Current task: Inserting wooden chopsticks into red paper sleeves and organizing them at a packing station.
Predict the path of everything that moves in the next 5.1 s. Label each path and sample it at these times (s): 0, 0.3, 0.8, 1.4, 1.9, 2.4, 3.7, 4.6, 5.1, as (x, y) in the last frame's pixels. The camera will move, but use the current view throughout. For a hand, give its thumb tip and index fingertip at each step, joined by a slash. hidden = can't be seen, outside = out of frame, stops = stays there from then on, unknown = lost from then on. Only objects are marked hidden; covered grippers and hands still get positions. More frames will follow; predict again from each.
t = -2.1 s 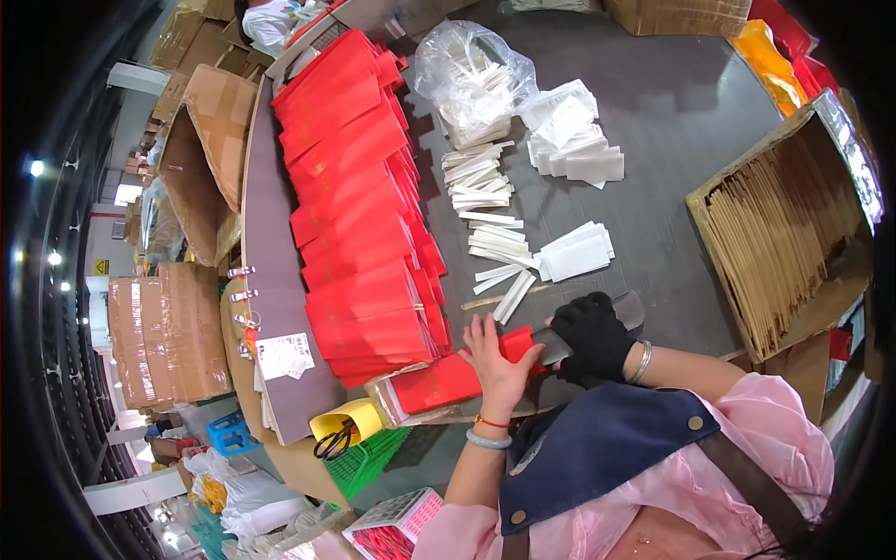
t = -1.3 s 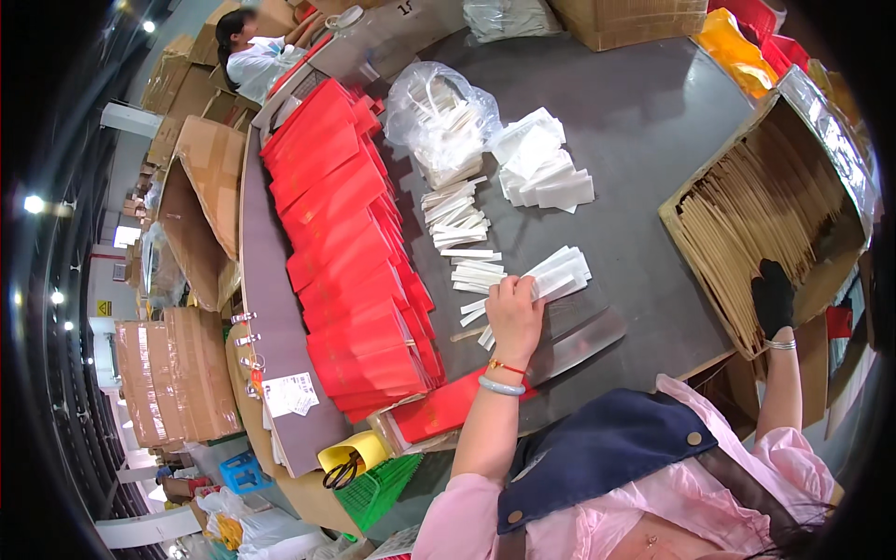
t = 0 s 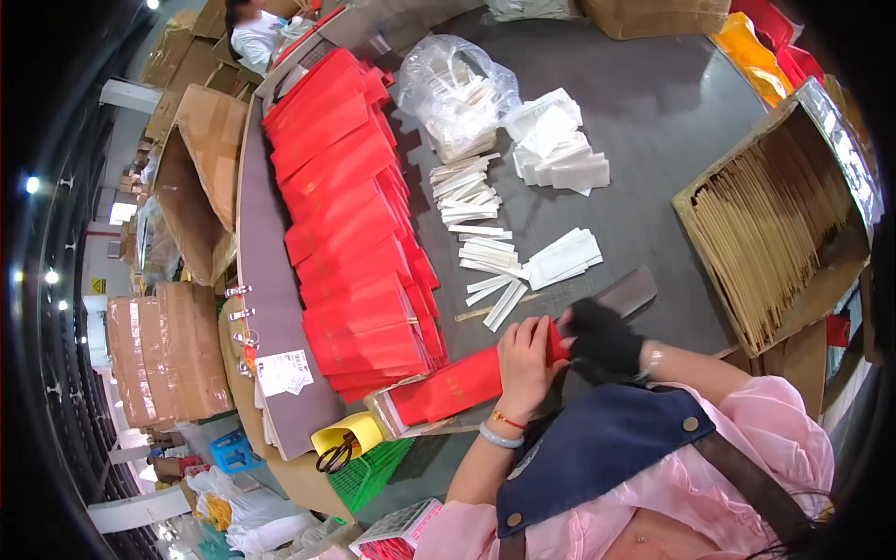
flat metal guide plate: (605, 307) (605, 307) (618, 302) (583, 334) (574, 336) (574, 336) (585, 331) (583, 337) (572, 336)
red paper sleeve: (469, 379) (467, 380) (355, 316) (355, 316) (355, 316) (355, 316) (355, 316) hidden hidden
red paper sleeve: hidden hidden (469, 383) (449, 388) (452, 386) (452, 386) (470, 384) (351, 314) (351, 314)
thin white toothpick packet: (507, 305) (507, 305) (507, 305) (507, 305) (519, 297) (552, 265) hidden hidden hidden
left hand: (561, 362)/(547, 318) (560, 352)/(551, 313) (424, 328)/(420, 304) (539, 356)/(483, 329) (514, 310)/(510, 310) (550, 275)/(539, 258) (551, 361)/(558, 336) (538, 354)/(482, 326) (504, 317)/(500, 316)
right hand: (576, 341)/(575, 323) (567, 355)/(561, 327) (621, 328)/(625, 281) (572, 370)/(563, 328) (745, 269)/(751, 256) (758, 280)/(762, 267) (586, 352)/(580, 314) (579, 371)/(576, 327) (742, 271)/(748, 253)

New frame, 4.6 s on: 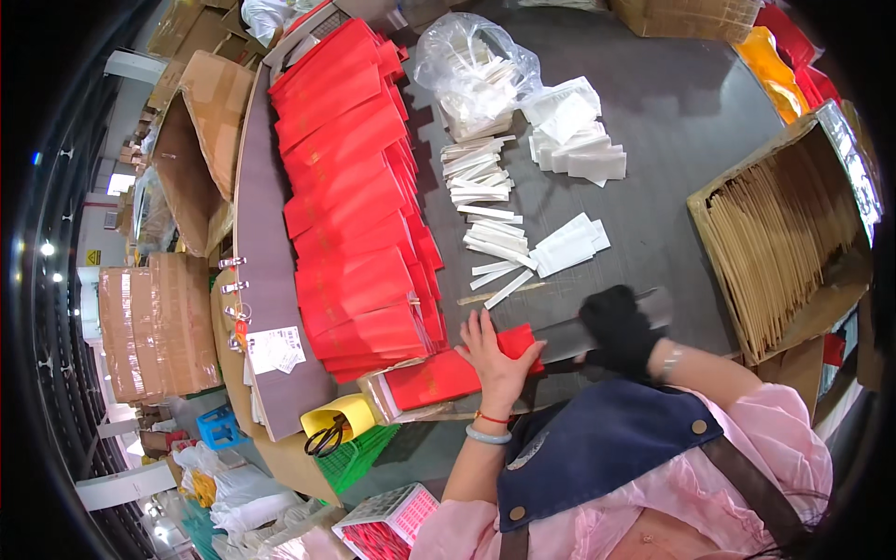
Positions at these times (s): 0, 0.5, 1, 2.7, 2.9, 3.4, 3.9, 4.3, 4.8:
flat metal guide plate: (585, 330) (574, 328) (574, 328) (601, 308) (621, 296) (587, 329) (574, 327) stops
red paper sleeve: (451, 374) (445, 374) (445, 374) (432, 356) (351, 287) stops
red paper sleeve: hidden hidden hidden (525, 359) (525, 359) (450, 374) (439, 377) stops
folded white napkin: hidden hidden hidden (573, 245) (573, 245) (573, 245) (573, 245) (575, 243) (570, 282)
thin white toothpick packet: (508, 288) (519, 293) (545, 265) hidden hidden hidden hidden hidden hidden
thin white toothpick packet: hidden hidden hidden hidden hidden (492, 278) (524, 268) (562, 254) (551, 287)
left hand: (539, 344)/(484, 312) (508, 305)/(503, 303) (545, 279)/(534, 261) (502, 348)/(514, 330) (451, 315)/(441, 290) (537, 345)/(486, 314) (516, 275)/(519, 269) (557, 264)/(549, 243) (547, 293)/(538, 286)
right hand: (580, 364)/(579, 319) (748, 278)/(754, 261) (761, 297)/(767, 284) (612, 334)/(613, 291) (626, 324)/(634, 276) (579, 360)/(578, 315) (736, 275)/(745, 253) (763, 291)/(767, 285) (735, 275)/(732, 263)

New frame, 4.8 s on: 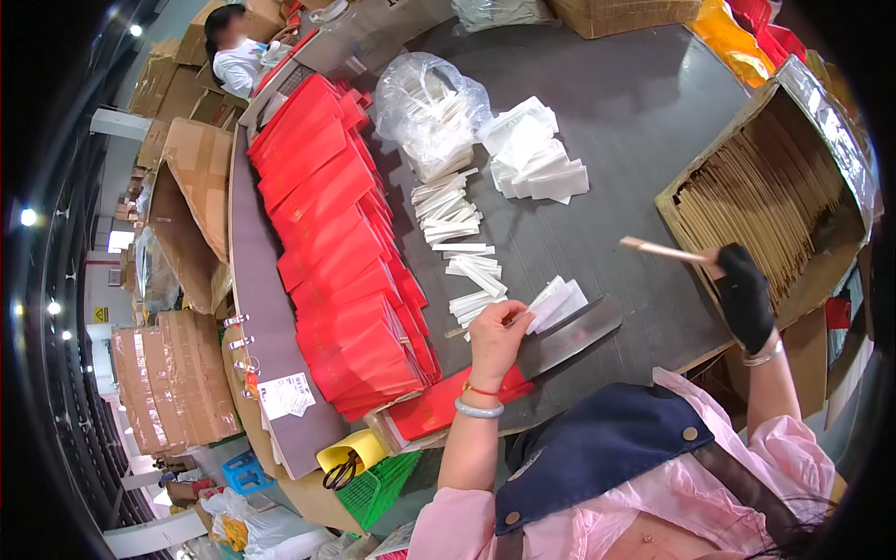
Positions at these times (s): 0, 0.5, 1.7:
flat metal guide plate: (563, 340) (563, 340) (598, 326)
red paper sleeve: (445, 402) (451, 399) (339, 327)
pair of wooden chopsticks: (672, 252) (572, 341) hidden
folded white napkin: (547, 301) (564, 335) hidden
thin white toothpick packet: (533, 307) (558, 344) hidden
left hand: (529, 314)/(520, 308) (539, 376)/(517, 344) (528, 365)/(474, 342)
right hand: (716, 266)/(712, 254) (612, 328)/(598, 318) (605, 352)/(602, 306)

